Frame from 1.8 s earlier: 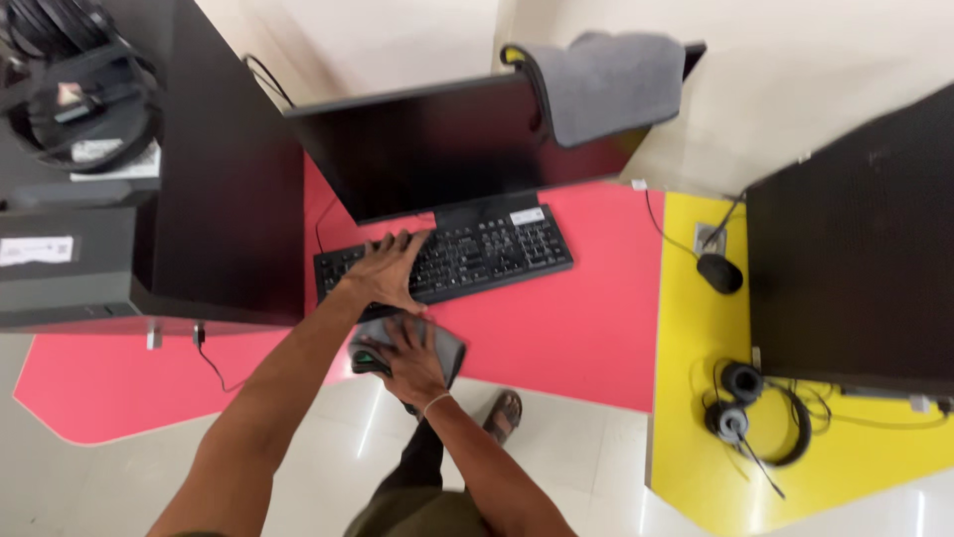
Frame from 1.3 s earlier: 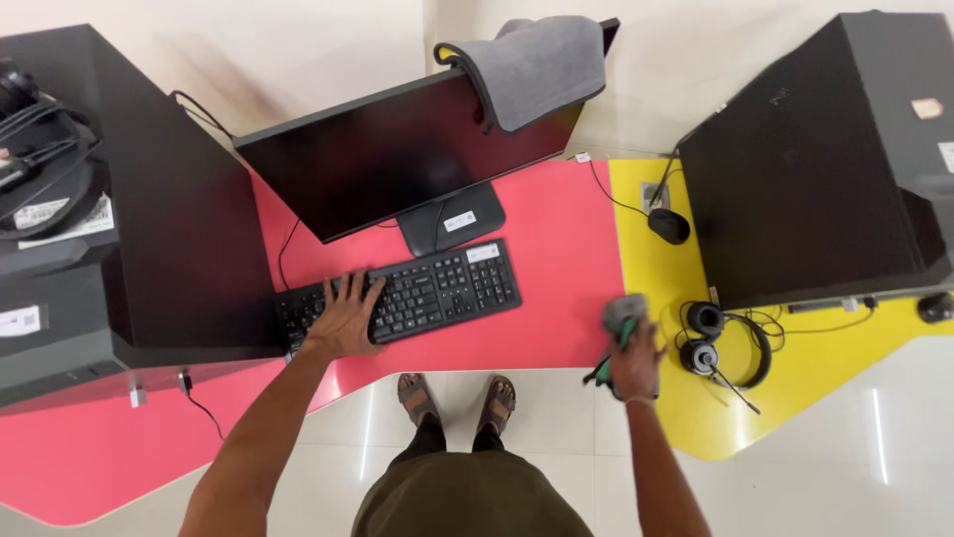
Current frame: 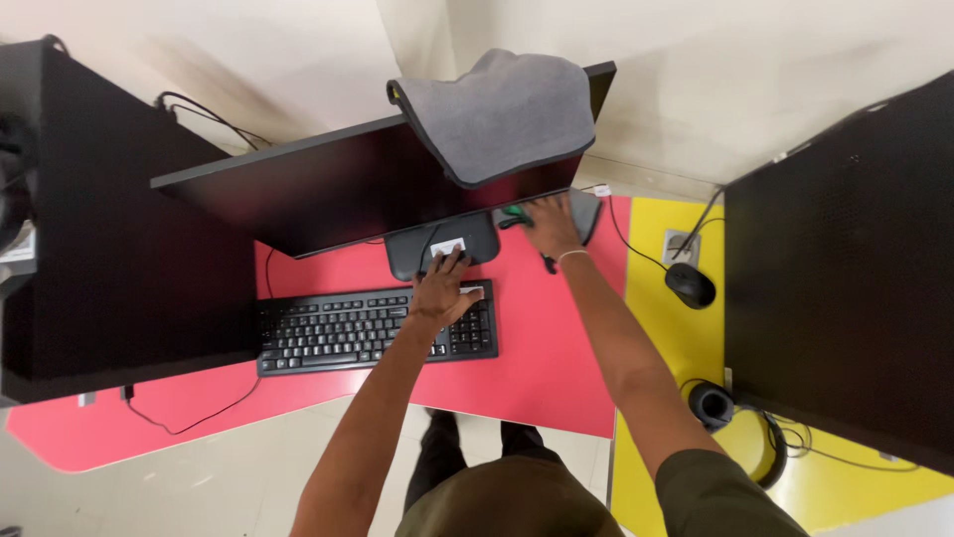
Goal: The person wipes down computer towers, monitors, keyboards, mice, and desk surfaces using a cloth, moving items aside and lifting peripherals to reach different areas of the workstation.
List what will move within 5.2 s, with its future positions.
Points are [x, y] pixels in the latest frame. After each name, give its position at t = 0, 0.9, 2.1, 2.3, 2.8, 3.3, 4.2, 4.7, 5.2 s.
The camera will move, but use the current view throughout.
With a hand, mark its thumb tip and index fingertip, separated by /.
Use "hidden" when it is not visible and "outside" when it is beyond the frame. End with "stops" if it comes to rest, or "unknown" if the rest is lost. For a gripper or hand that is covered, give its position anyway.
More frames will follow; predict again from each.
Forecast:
grey cloth bunched with a green and black tool: [555, 218] [600, 407] [614, 359] [631, 303] [692, 215] [624, 309] [651, 296] [627, 327] [638, 226]
black wired mouse: [689, 285] [689, 285] [649, 279] [558, 323] [564, 329] [543, 340] [551, 328] stops
left hand: [482, 294]/[466, 255] [476, 322]/[456, 281] [637, 300]/[641, 270] [545, 329]/[560, 307] [544, 344]/[557, 313] [546, 315]/[546, 290] [560, 307]/[569, 262] [558, 325]/[560, 283] [548, 341]/[544, 311]
right hand: [523, 229]/[524, 202] [568, 424]/[568, 383] [601, 382]/[583, 350] [618, 324]/[598, 296] [671, 195]/[702, 190] [599, 329]/[622, 293] [625, 314]/[648, 279] [607, 346]/[622, 302] [612, 239]/[635, 203]

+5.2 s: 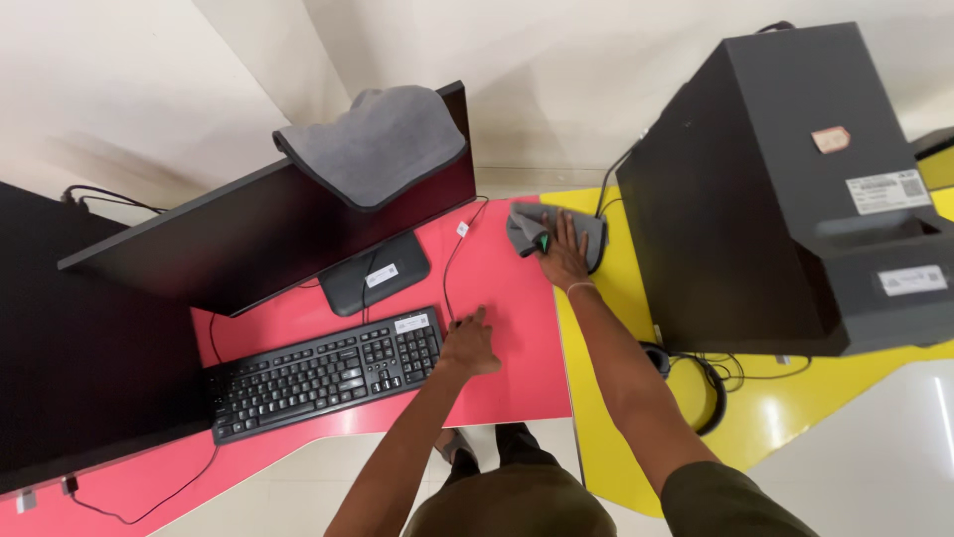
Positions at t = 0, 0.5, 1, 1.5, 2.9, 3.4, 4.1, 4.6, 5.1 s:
grey cloth bunched with a green and black tool: [555, 236] [561, 365] [575, 354] [560, 322] [556, 329] [588, 328] [618, 340] [565, 323] [570, 289]
left hand: [490, 362]/[484, 334] [521, 341]/[509, 313] [581, 393]/[600, 349] [570, 348]/[583, 313] [582, 363]/[577, 320] [607, 369]/[596, 319] [651, 382]/[622, 329] [531, 335]/[527, 326] [522, 314]/[509, 304]
right hand: [535, 252]/[547, 216] [537, 398]/[549, 357] outside outside outside outside outside/[865, 522] [545, 424]/[562, 360] [550, 332]/[536, 293]

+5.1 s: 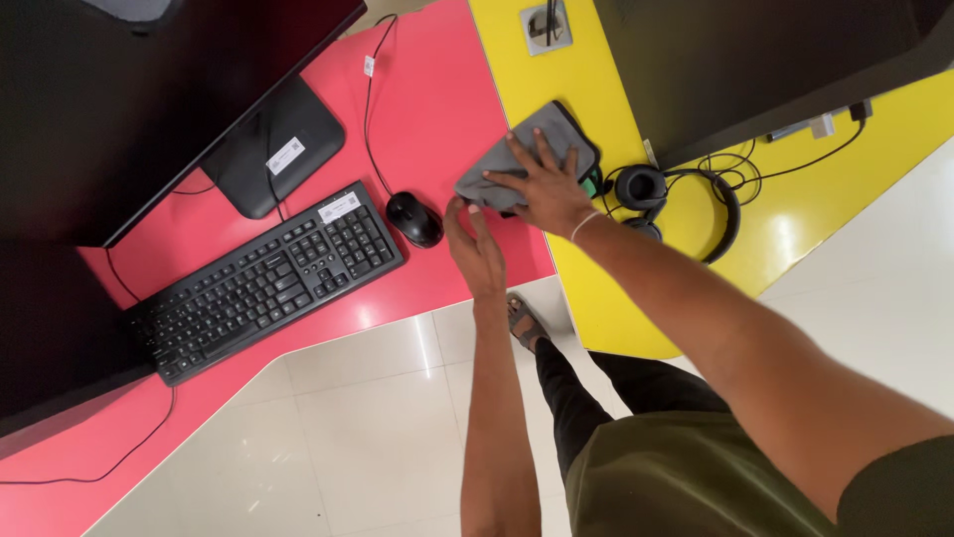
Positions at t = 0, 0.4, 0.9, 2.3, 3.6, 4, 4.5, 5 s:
grey cloth bunched with a green and black tool: [529, 164] [554, 335] [533, 168] [572, 109] [687, 317] [574, 95] [611, 260] [767, 294]
black wired headset with microphone: [675, 213] [675, 213] [675, 213] [675, 213] [542, 205] [474, 136] [468, 123] [496, 133]
left hand: [472, 210]/[458, 201] [466, 225]/[463, 219] [481, 243]/[469, 224] [494, 195]/[490, 187] [497, 214]/[473, 206] [473, 181]/[446, 167] [490, 173]/[454, 155] [608, 306]/[606, 269]
right hand: [517, 222]/[490, 179] [560, 362]/[535, 337] [552, 197]/[534, 143] [581, 138]/[560, 84] [711, 331]/[674, 290] [600, 139]/[569, 101] [621, 283]/[592, 264] [782, 260]/[767, 246]

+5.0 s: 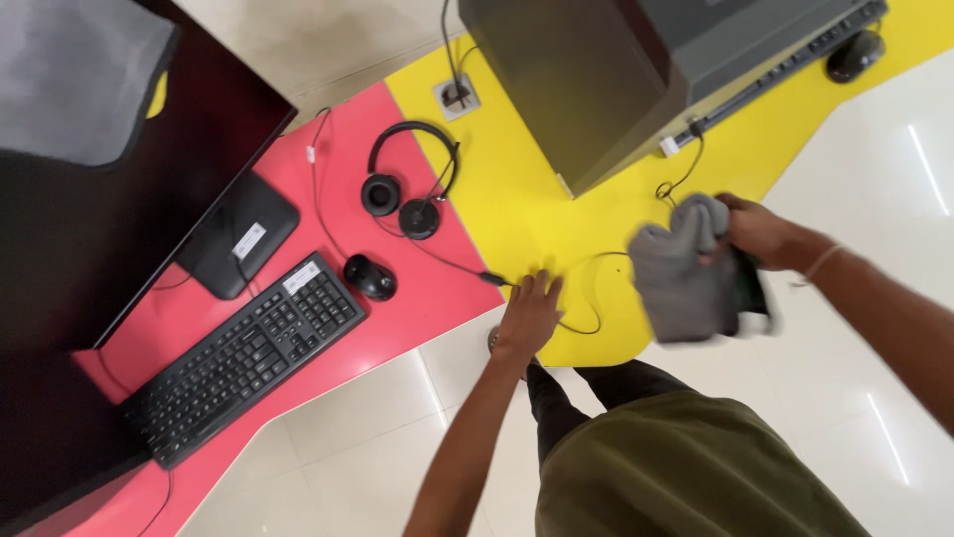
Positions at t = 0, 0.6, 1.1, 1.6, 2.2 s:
grey cloth bunched with a green and black tool: [692, 276] [700, 283] [687, 238] [657, 327] [512, 189]
left hand: [558, 308]/[551, 274] [603, 305]/[574, 262] [419, 169]/[434, 164] [360, 185]/[369, 181] [252, 185]/[232, 200]
right hand: [698, 244]/[684, 233] [705, 277]/[700, 259] [665, 236]/[662, 220] [660, 356]/[620, 355] [494, 219]/[473, 187]

